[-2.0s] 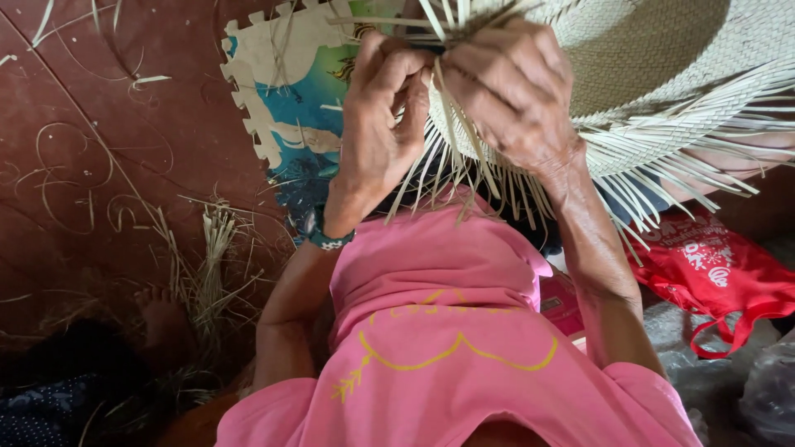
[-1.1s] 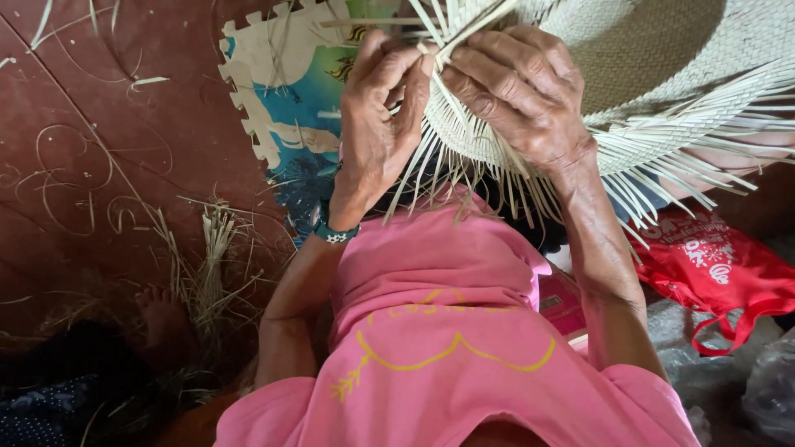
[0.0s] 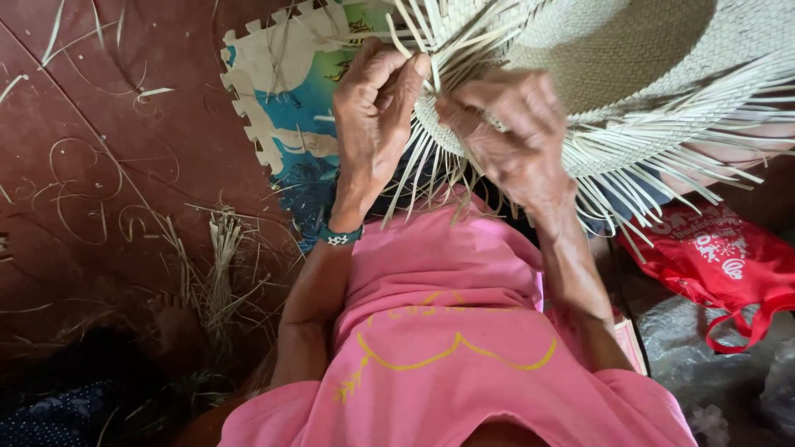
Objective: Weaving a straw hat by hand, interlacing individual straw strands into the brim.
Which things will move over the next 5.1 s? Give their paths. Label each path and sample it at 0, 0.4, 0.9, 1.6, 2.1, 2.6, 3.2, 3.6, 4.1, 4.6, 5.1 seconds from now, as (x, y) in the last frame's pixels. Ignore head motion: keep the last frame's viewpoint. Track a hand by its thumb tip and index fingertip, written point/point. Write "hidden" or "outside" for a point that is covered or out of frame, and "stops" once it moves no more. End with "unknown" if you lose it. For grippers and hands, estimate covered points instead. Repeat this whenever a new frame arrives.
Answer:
woven straw hat: (596, 77) (598, 76) (593, 79) (582, 77) (579, 77) (586, 78) (585, 74) (586, 76) (590, 78) (592, 80) (595, 84)
left hand: (429, 65)/(420, 76) (429, 68)/(422, 55) (426, 79)/(415, 72) (394, 67)/(390, 65) (397, 74)/(401, 61) (418, 63)/(412, 64) (392, 74)/(399, 60) (412, 80)/(412, 75) (418, 76)/(412, 77) (422, 66)/(419, 65) (436, 81)/(436, 66)
right hand: (443, 102)/(445, 101) (445, 88)/(438, 78) (432, 85)/(428, 68) (405, 113)/(415, 86) (435, 64)/(429, 57) (478, 34)/(499, 48) (409, 50)/(409, 44) (411, 62)/(413, 49) (420, 43)/(423, 47) (430, 78)/(417, 74) (413, 60)/(430, 25)

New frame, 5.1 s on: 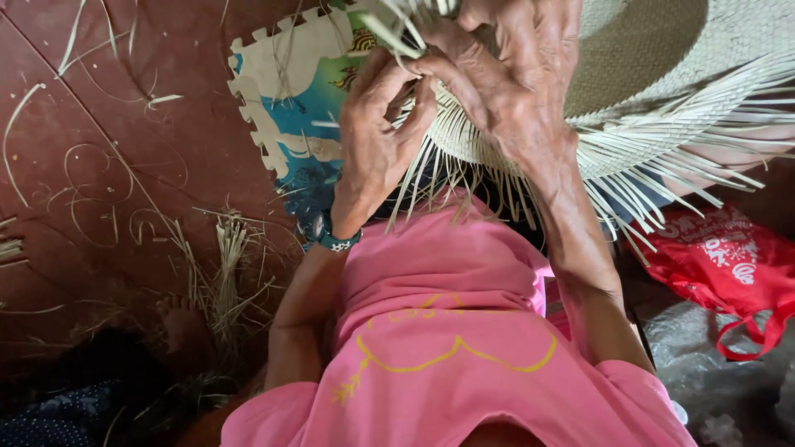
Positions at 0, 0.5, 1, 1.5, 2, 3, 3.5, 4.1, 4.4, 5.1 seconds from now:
woven straw hat: (596, 81) (600, 80) (615, 79) (598, 78) (584, 64) (589, 47) (602, 44) (601, 47) (600, 53) (598, 55)
left hand: (435, 80)/(435, 65) (433, 63)/(429, 52) (431, 73)/(425, 68) (430, 66)/(409, 71) (417, 58)/(419, 65) (413, 73)/(406, 66) (418, 59)/(409, 60) (428, 70)/(418, 68) (427, 59)/(429, 53) (417, 64)/(422, 44)
right hand: (411, 60)/(428, 25) (433, 81)/(442, 79) (441, 72)/(428, 49) (386, 148)/(385, 141) (426, 112)/(430, 105) (434, 42)/(442, 44) (452, 54)/(432, 45) (433, 40)/(435, 39) (440, 73)/(431, 77) (428, 53)/(435, 33)

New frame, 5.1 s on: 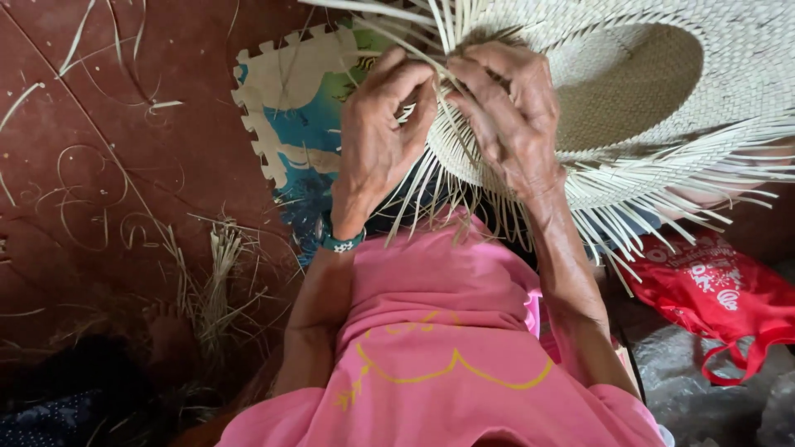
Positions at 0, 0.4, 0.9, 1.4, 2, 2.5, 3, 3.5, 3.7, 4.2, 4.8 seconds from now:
woven straw hat: (606, 94) (604, 95) (607, 91) (609, 89) (609, 94) (610, 93) (605, 96) (595, 92) stops
left hand: (435, 87)/(442, 69) (430, 81)/(429, 80) (448, 80)/(442, 78) (448, 78)/(441, 74) (447, 72)/(442, 65) (437, 72)/(430, 76) (453, 77)/(434, 74) (404, 70)/(397, 69) (404, 64)/(400, 63) (405, 80)/(399, 68) (417, 76)/(409, 73)
right hand: (446, 78)/(454, 60) (444, 85)/(455, 95) (437, 36)/(434, 30) (437, 57)/(452, 34) (466, 114)/(457, 109) (451, 74)/(438, 47) (414, 124)/(411, 122) (426, 102)/(434, 98) (410, 94)/(424, 91) (413, 90)/(438, 82) (428, 80)/(438, 91)

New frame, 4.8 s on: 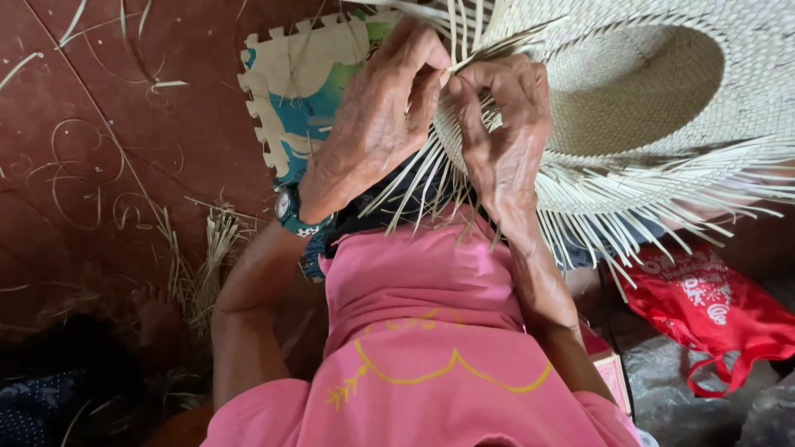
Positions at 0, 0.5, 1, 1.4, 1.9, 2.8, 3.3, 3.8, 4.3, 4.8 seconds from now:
left hand: (441, 72)/(435, 68) (438, 76)/(440, 65) (444, 69)/(441, 69) (440, 61)/(441, 61) (448, 61)/(445, 61) (457, 64)/(454, 60) (449, 77)/(454, 71) (447, 77)/(441, 80) (448, 71)/(445, 64) (442, 67)/(439, 68)
right hand: (451, 77)/(459, 89) (459, 56)/(462, 54) (485, 45)/(488, 51) (508, 81)/(512, 68) (535, 95)/(536, 83) (491, 64)/(488, 39) (486, 46)/(480, 42) (564, 36)/(570, 23) (493, 70)/(491, 41) (458, 55)/(454, 59)

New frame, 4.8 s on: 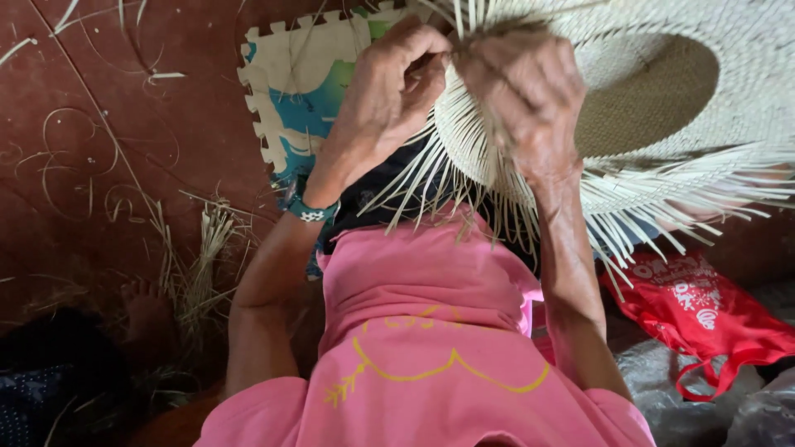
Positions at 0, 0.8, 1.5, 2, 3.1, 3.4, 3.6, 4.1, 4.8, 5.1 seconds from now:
woven straw hat: (616, 99) (613, 99) (623, 99) (620, 99) (624, 101) (625, 98) (625, 102) (621, 99) (596, 97) (592, 95)
left hand: (450, 63)/(447, 64) (447, 62)/(448, 60) (462, 69)/(463, 59) (456, 70)/(460, 58) (460, 68)/(453, 57) (452, 75)/(446, 70) (451, 67)/(439, 44) (449, 61)/(432, 60) (409, 59)/(409, 43) (409, 59)/(403, 50)
right hand: (466, 52)/(461, 55) (463, 61)/(461, 61) (468, 43)/(471, 28) (470, 51)/(469, 56) (468, 63)/(458, 44) (463, 74)/(460, 38) (456, 73)/(463, 71) (454, 70)/(462, 68) (421, 93)/(434, 84) (432, 67)/(441, 75)

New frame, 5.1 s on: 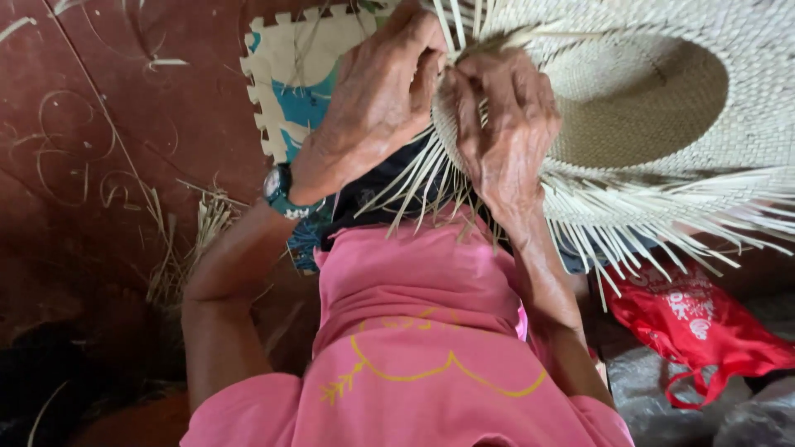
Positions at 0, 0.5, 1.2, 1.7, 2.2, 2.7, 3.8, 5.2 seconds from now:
left hand: (435, 57)/(432, 47) (459, 71)/(449, 62) (447, 70)/(451, 58) (456, 68)/(450, 65) (460, 60)/(462, 62) (462, 63)/(458, 66) (458, 69)/(439, 50) (426, 64)/(429, 57)
right hand: (457, 66)/(464, 75) (483, 48)/(483, 53) (462, 45)/(470, 16) (467, 36)/(466, 39) (472, 44)/(476, 48) (476, 52)/(485, 59) (479, 69)/(480, 71) (456, 60)/(464, 61)

